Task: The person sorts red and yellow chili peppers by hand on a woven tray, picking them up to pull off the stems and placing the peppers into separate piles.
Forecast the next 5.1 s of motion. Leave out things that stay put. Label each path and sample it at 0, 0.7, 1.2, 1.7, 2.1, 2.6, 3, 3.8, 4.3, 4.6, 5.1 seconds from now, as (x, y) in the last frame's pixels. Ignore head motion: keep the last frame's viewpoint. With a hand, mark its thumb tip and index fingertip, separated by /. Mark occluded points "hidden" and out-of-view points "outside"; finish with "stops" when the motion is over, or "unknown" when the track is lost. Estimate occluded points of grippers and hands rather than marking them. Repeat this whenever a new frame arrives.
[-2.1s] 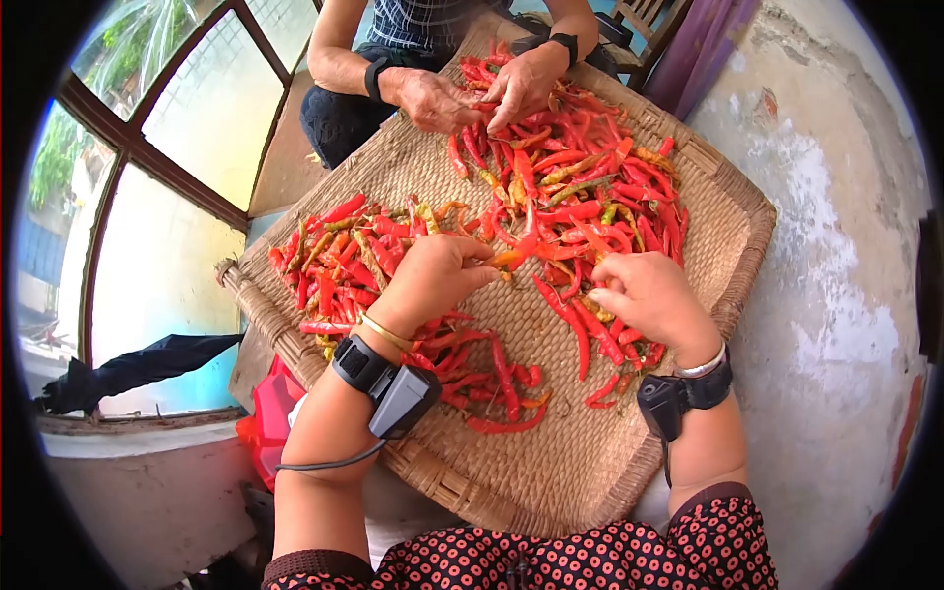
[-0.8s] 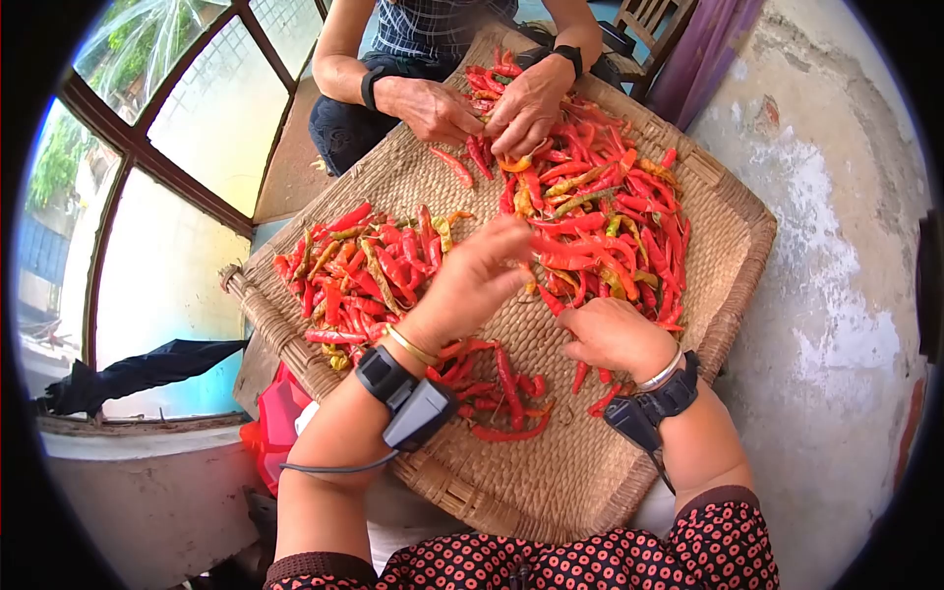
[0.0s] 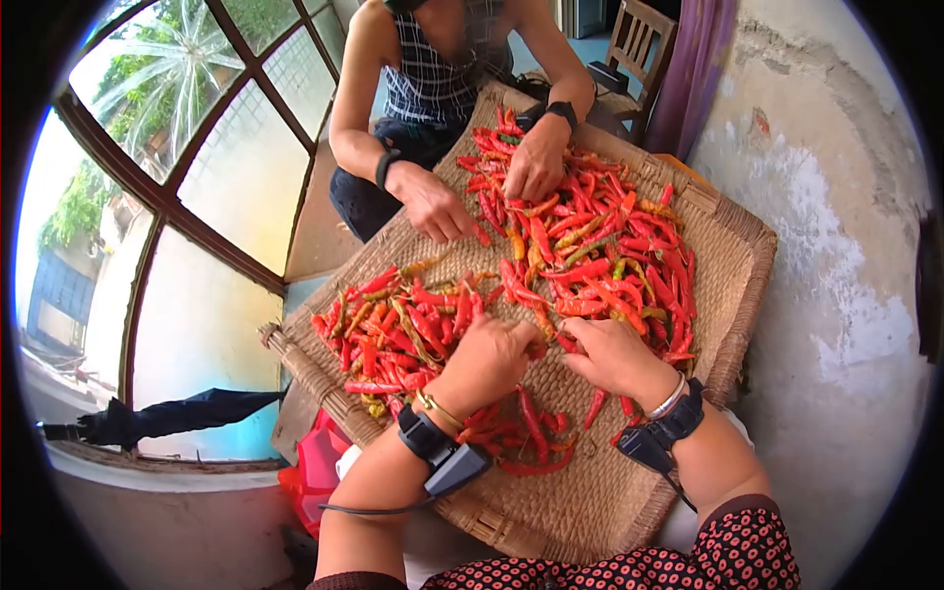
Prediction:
left hand: (527, 353)/(534, 344) (524, 348)/(525, 344) (489, 341)/(490, 311) (497, 341)/(500, 326) (553, 358)/(548, 349) (526, 360)/(518, 345) (530, 334)/(536, 331) (509, 360)/(513, 348) (543, 359)/(542, 349) (518, 347)/(500, 336) (516, 343)/(505, 344)
right hand: (564, 359)/(567, 330) (567, 384)/(573, 367) (569, 394)/(574, 377) (566, 395)/(572, 379) (551, 366)/(546, 338) (573, 352)/(582, 347) (550, 349)/(546, 327) (560, 337)/(557, 326) (546, 364)/(548, 351) (590, 365)/(596, 358) (574, 381)/(575, 361)

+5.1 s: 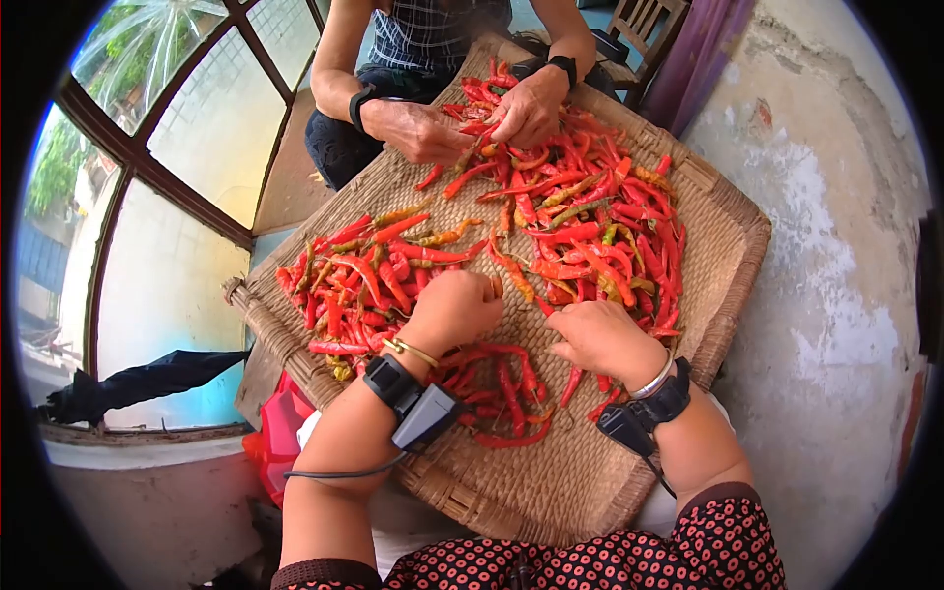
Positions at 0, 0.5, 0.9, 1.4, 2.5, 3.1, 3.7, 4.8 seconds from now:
left hand: (496, 305)/(484, 306) (516, 324)/(528, 294) (515, 323)/(529, 288) (416, 295)/(404, 274) (487, 256)/(489, 239) (459, 280)/(450, 252) (446, 263)/(437, 249) (459, 245)/(455, 246)
right hand: (556, 350)/(559, 328) (562, 361)/(569, 345) (555, 353)/(569, 339) (557, 356)/(564, 338) (541, 300)/(537, 290) (536, 314)/(536, 301) (532, 328)/(530, 313) (531, 331)/(529, 313)

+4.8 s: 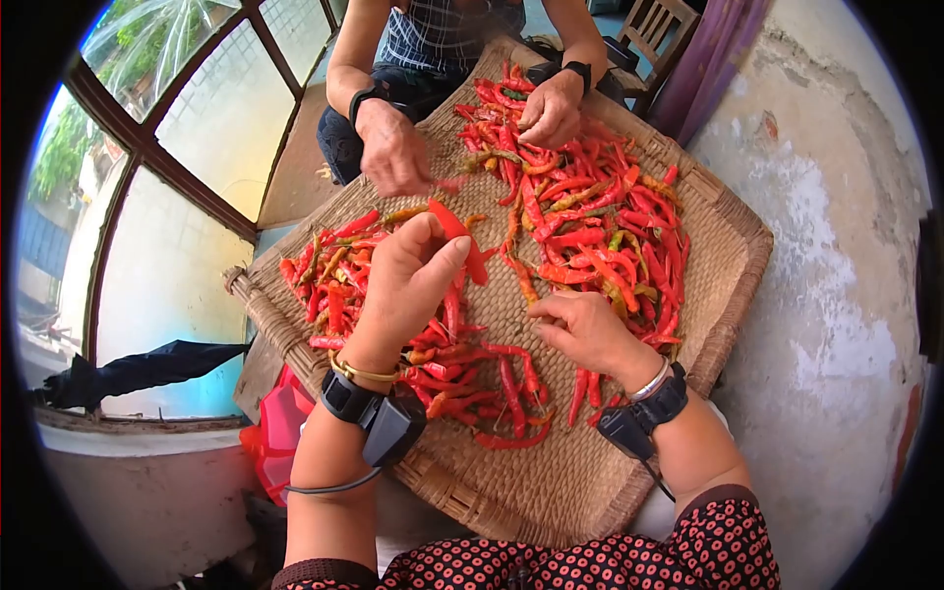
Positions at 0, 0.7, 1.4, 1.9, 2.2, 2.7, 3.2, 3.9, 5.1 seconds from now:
thick red chili pepper: (459, 239) (513, 250) (513, 250) (513, 250) (513, 250) (513, 250) (513, 250) (513, 250) hidden
thin red chili pepper: hidden (485, 256) (483, 259) (482, 261) (493, 279) (487, 271) (492, 264) (501, 252) hidden
left hand: (471, 243)/(466, 244) (478, 283)/(466, 264) (480, 286)/(482, 249) (461, 277)/(458, 269) (470, 279)/(470, 276) (478, 264)/(479, 268) (479, 293)/(465, 284) (487, 244)/(485, 232) (525, 348)/(527, 325)
right hand: (537, 332)/(535, 315) (537, 344)/(536, 325) (537, 358)/(534, 337) (541, 360)/(532, 338) (538, 363)/(537, 342) (541, 361)/(542, 344) (538, 366)/(543, 347) (544, 370)/(535, 343) (544, 383)/(549, 369)

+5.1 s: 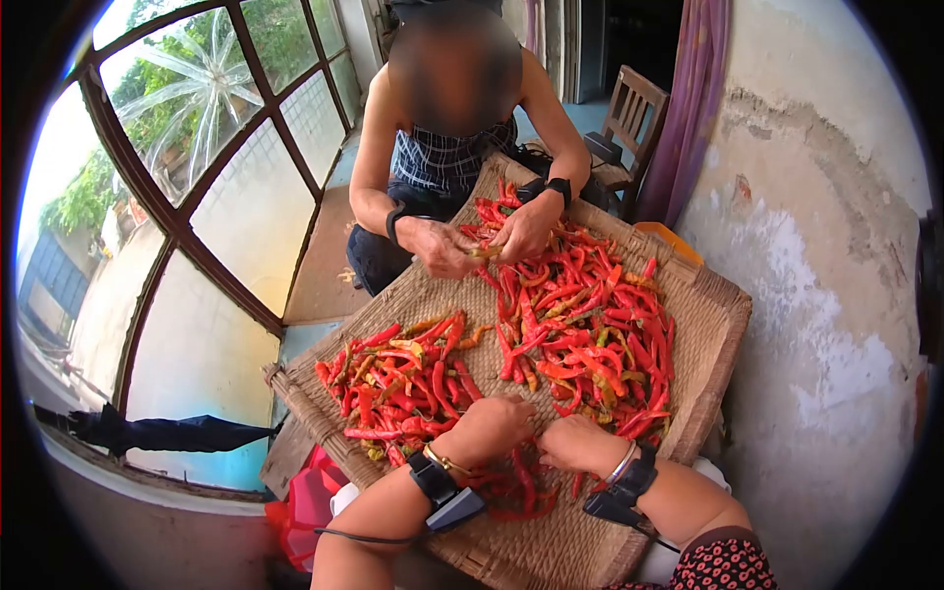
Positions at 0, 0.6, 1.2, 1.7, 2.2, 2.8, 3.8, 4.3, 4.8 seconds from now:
red chili pepper: hidden (541, 432) (513, 350) hidden hidden hidden hidden hidden hidden
yellow-green chili pepper: hidden hidden hidden hidden hidden hidden (534, 406) (540, 402) (510, 330)
left hand: (527, 433)/(528, 415) (534, 444)/(538, 431) (505, 367)/(512, 365) (506, 451)/(512, 446) (517, 440)/(516, 432) (468, 360)/(457, 339) (528, 428)/(539, 415) (532, 421)/(535, 406) (499, 357)/(507, 353)
right hand: (546, 462)/(550, 450) (553, 422)/(550, 417) (574, 379)/(572, 357) (542, 423)/(539, 410) (530, 449)/(530, 433) (555, 412)/(556, 390) (526, 434)/(517, 403) (530, 432)/(531, 429) (540, 414)/(534, 401)

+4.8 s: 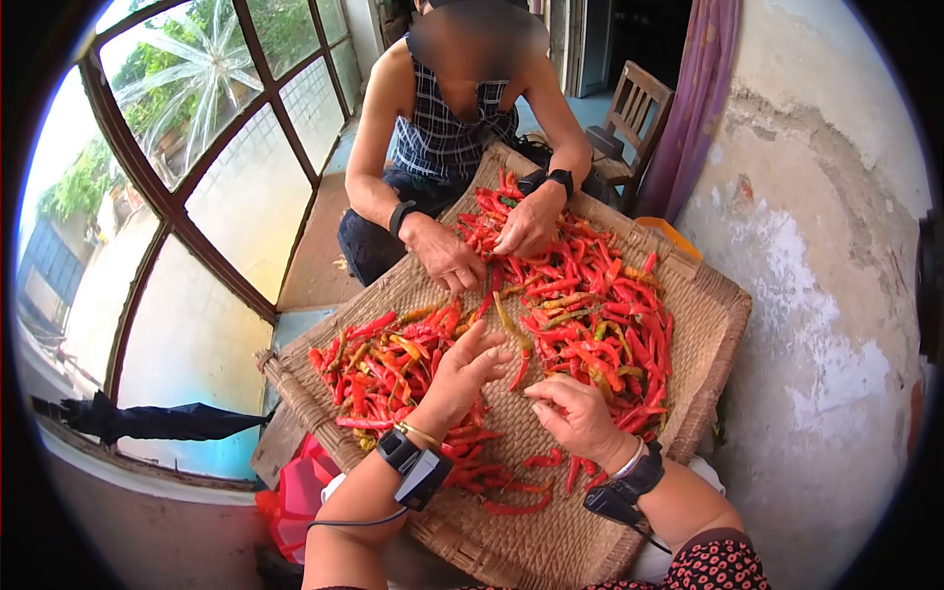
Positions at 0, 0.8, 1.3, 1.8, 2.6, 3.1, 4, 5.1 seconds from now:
red chili pepper: hidden hidden hidden (513, 416) (532, 363) hidden hidden hidden
left hand: (497, 347)/(505, 344) (443, 380)/(442, 379) (449, 373)/(449, 370) (508, 405)/(510, 404) (501, 409)/(505, 394) (511, 405)/(519, 380) (513, 390)/(516, 383) (477, 398)/(474, 395)
right hand: (537, 407)/(532, 393) (525, 423)/(525, 413) (526, 425)/(525, 414) (520, 425)/(518, 399) (547, 374)/(542, 354) (529, 437)/(524, 425) (521, 418)/(520, 404) (535, 397)/(530, 386)

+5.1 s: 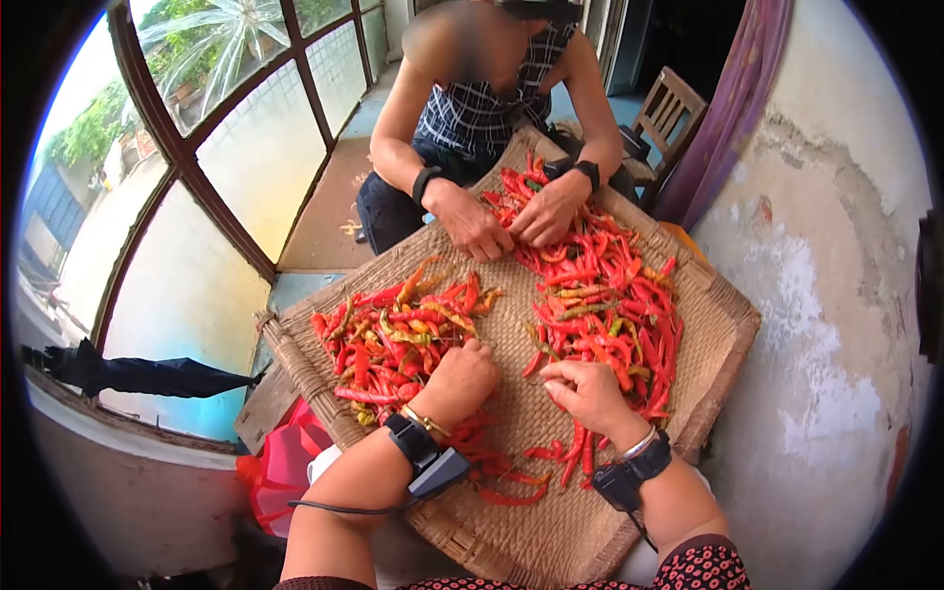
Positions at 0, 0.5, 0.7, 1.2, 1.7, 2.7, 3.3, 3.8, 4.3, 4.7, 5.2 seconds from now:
small yellow chili pepper: hidden hidden hidden (541, 396) (575, 326) hidden hidden hidden hidden hidden hidden
left hand: (486, 381)/(483, 378) (536, 412)/(531, 398) (523, 395)/(516, 391) (529, 375)/(528, 383) (521, 429)/(513, 419) (533, 444)/(519, 435) (545, 435)/(532, 427) (534, 436)/(526, 427) (538, 436)/(562, 420) (551, 424)/(561, 402) (555, 417)/(568, 400)
right hand: (549, 386)/(544, 374) (542, 396)/(544, 387) (565, 373)/(567, 372) (537, 399)/(527, 380) (579, 347)/(588, 308) (553, 380)/(553, 370) (552, 410)/(552, 388) (612, 324)/(610, 299) (571, 365)/(566, 354) (577, 367)/(574, 357) (592, 359)/(589, 349)

